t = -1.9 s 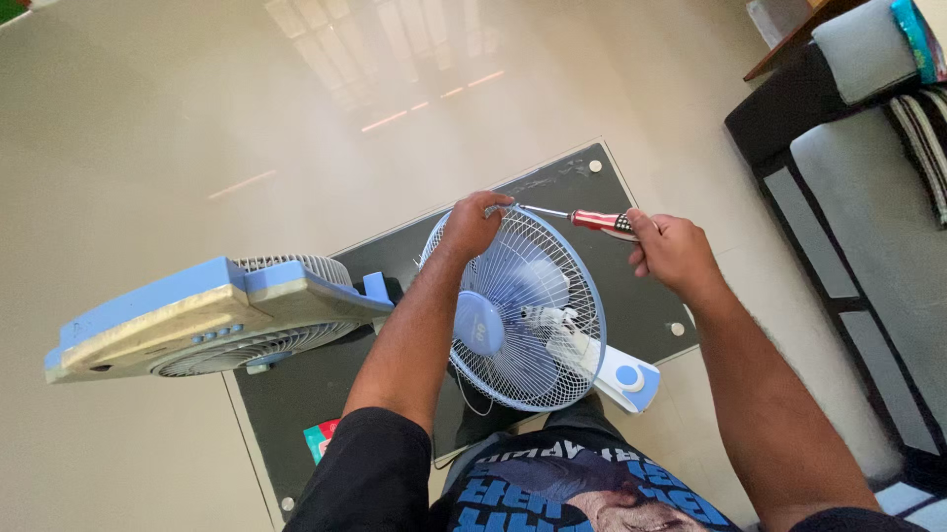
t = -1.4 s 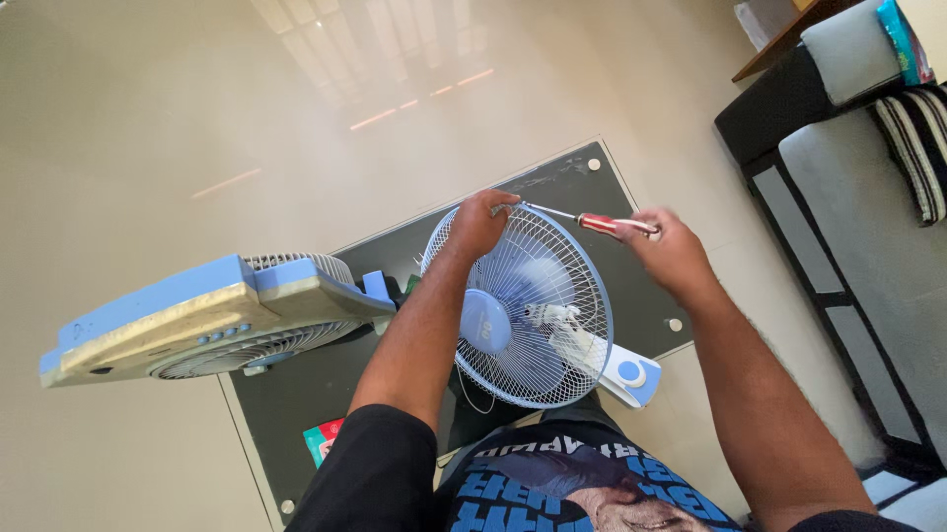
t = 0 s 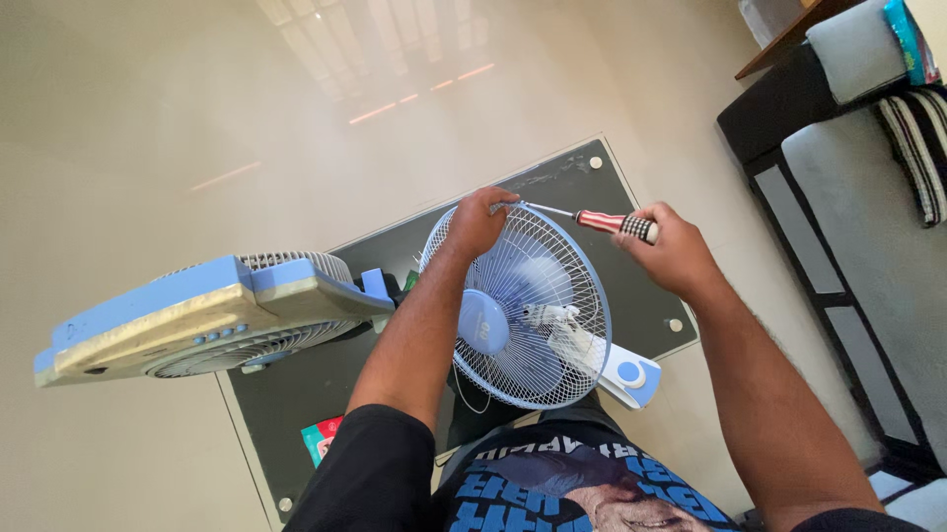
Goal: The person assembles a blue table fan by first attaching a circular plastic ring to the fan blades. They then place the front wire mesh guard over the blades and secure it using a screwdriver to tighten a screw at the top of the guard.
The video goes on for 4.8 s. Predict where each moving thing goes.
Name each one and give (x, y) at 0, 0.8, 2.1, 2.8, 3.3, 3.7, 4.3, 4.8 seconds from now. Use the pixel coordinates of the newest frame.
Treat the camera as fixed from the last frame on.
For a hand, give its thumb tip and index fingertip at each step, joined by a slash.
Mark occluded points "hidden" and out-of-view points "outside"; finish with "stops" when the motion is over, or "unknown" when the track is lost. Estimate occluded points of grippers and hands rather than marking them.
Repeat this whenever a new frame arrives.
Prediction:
right hand: (618, 236)/(633, 229) (620, 239)/(634, 219) (619, 231)/(631, 227) (619, 231)/(628, 244) (613, 229)/(625, 254) (617, 228)/(627, 247) (609, 246)/(630, 222) (609, 243)/(625, 217)

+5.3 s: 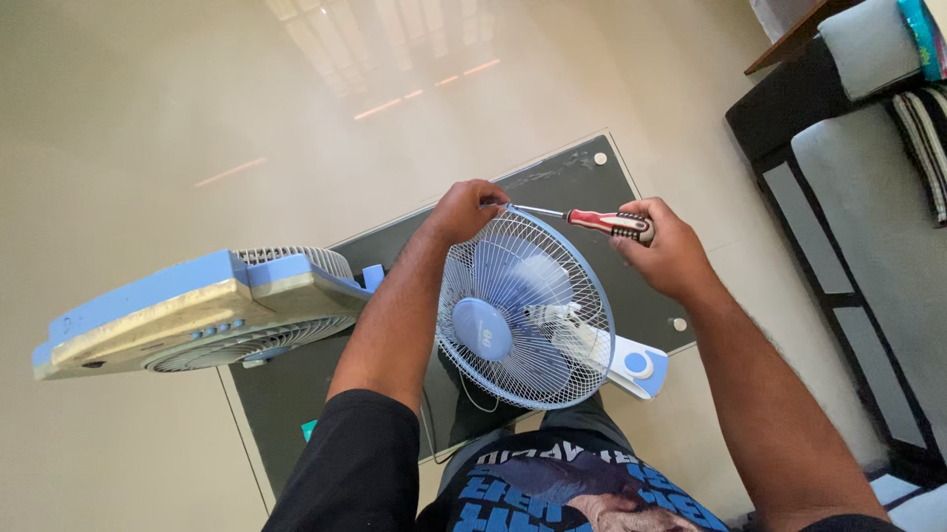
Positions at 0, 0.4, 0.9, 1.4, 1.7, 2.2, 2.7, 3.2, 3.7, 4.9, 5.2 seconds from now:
screwdriver with stars-and-stripes handle: (584, 219) (584, 218) (584, 218) (582, 222) (582, 219) (584, 220) (583, 221) (579, 227) (580, 226) (613, 212) (609, 232)
left hand: (502, 212)/(506, 200) (501, 210)/(506, 198) (501, 211)/(506, 201) (501, 209)/(506, 201) (501, 210)/(506, 202) (502, 209)/(506, 202) (503, 209)/(506, 200) (501, 208)/(505, 201) (499, 211)/(504, 200) (489, 217)/(486, 197) (442, 300)/(431, 288)
right hand: (609, 234)/(624, 216) (609, 240)/(628, 212) (613, 233)/(625, 217) (609, 232)/(622, 240) (601, 234)/(622, 219) (610, 239)/(626, 225) (612, 226)/(623, 245) (605, 233)/(611, 252) (607, 232)/(610, 242) (649, 221)/(636, 223) (611, 252)/(613, 247)

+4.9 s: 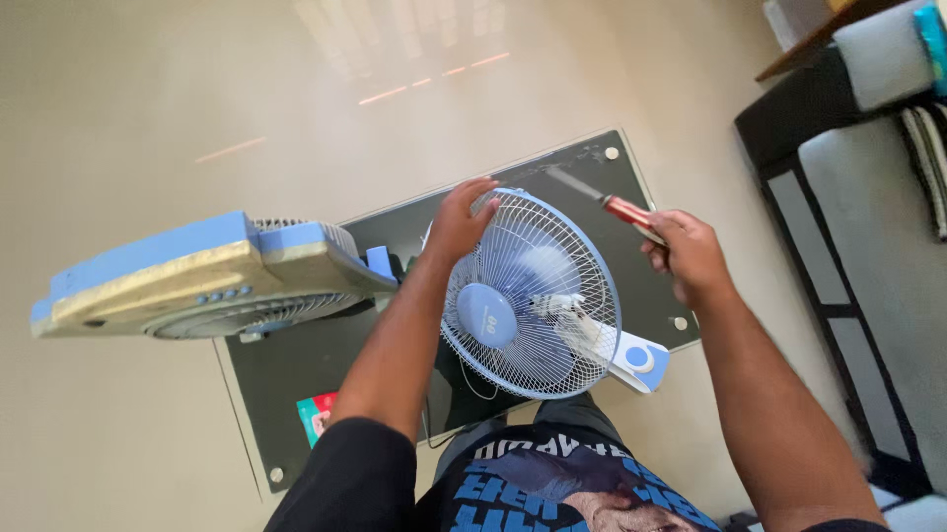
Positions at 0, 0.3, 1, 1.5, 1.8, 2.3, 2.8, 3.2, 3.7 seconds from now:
screwdriver with stars-and-stripes handle: (618, 207) (610, 230) (598, 245) (599, 263) (600, 281) (600, 281) hidden hidden hidden
blue table fan with round wire guard: (525, 296) (519, 305) (519, 296) (517, 298) (535, 289) (557, 268) (562, 267) (559, 269) (566, 271)
left hand: (496, 204)/(494, 184) (443, 285)/(432, 273) (436, 340)/(426, 334) (443, 334)/(436, 328) (436, 334)/(428, 327) (445, 324)/(449, 320) stops
right hand: (655, 216)/(641, 218) (612, 250)/(614, 245) (601, 266)/(612, 253) (588, 255)/(582, 235) (615, 229)/(612, 214) (657, 198)/(650, 194) (666, 202)/(656, 200) (685, 260)/(676, 246) (688, 301)/(677, 292)

